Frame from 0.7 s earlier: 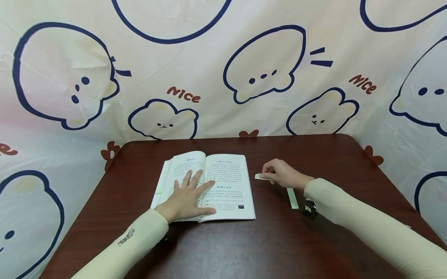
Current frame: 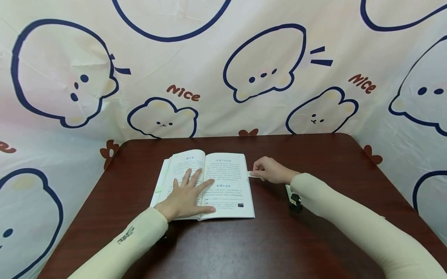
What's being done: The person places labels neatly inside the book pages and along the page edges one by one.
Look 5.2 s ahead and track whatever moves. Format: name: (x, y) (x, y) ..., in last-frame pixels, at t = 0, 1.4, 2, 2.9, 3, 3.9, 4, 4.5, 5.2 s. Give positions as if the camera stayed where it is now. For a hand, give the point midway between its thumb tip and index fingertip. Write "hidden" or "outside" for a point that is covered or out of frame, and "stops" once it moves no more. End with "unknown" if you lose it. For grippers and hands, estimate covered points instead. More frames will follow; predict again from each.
right hand: (249, 176) (239, 177) (238, 176) (239, 178) (239, 178) (238, 179) (238, 179) (241, 179) (244, 178)

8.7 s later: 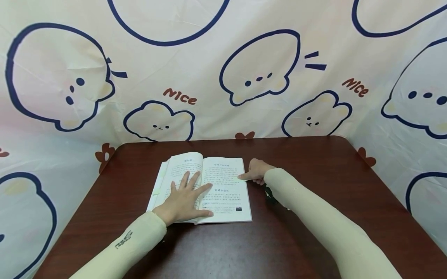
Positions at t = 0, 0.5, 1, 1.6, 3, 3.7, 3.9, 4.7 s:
right hand: (241, 179) (243, 179) (243, 179) (242, 181) (244, 181) (251, 174) (253, 173) (268, 179)

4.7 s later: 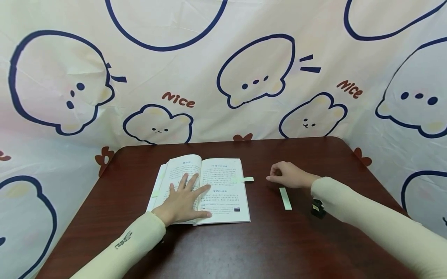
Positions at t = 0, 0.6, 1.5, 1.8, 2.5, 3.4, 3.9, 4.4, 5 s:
right hand: (265, 179) (277, 191) (280, 200) (280, 200) (280, 195) (276, 194) (275, 196) (277, 196) (281, 193)

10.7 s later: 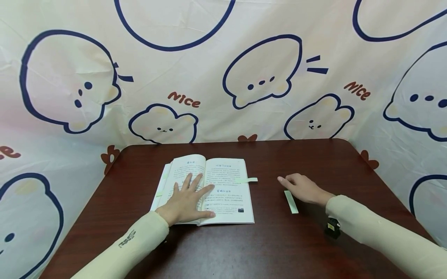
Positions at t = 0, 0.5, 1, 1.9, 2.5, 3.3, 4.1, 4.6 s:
pale green sticky label: hidden (281, 187) (278, 180) (276, 185) (269, 188) (260, 190) (251, 191) (246, 193)
right hand: (280, 185) (278, 184) (273, 187) (270, 186) (265, 191) (256, 194) (247, 195) (242, 197)

